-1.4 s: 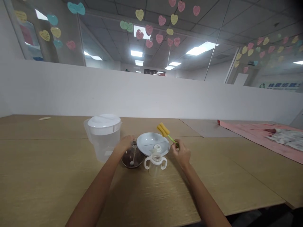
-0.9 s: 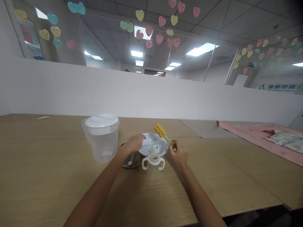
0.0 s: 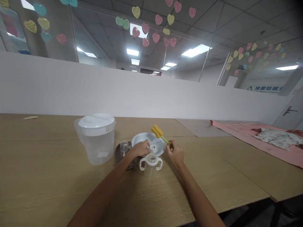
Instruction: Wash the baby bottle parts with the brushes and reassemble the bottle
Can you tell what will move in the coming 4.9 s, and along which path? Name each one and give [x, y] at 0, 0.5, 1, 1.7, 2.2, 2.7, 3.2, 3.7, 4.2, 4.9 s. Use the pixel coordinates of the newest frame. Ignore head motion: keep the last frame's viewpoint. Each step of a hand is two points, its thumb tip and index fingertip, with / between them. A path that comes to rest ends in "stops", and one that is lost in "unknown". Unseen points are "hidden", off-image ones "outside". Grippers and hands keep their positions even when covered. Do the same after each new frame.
yellow sponge brush with green handle: [160, 135] [162, 135] [162, 136] [161, 136] [161, 145] [161, 145] [159, 147] [157, 149] [158, 143] [160, 140]
clear silicone bottle nipple: [149, 149] [146, 132] [149, 131] [131, 140] [124, 157] [124, 157] hidden hidden hidden hidden
white bottle collar ring: [153, 148] [153, 148] [153, 148] [153, 148] [153, 148] [153, 148] [153, 148] [151, 152] [149, 145] [142, 137]
left hand: [148, 152]/[150, 147] [146, 135]/[143, 127] [149, 132]/[144, 126] [132, 141]/[134, 140] [123, 151]/[126, 152] [133, 145]/[133, 150] [140, 145]/[137, 150] [151, 149]/[149, 149] [144, 146]/[147, 144] [141, 141]/[138, 141]
right hand: [169, 144]/[168, 144] [170, 146]/[168, 144] [171, 147]/[169, 144] [171, 146]/[169, 144] [174, 146]/[170, 144] [172, 147]/[169, 145] [170, 148]/[166, 148] [171, 148]/[166, 149] [173, 146]/[168, 145] [175, 145]/[170, 144]

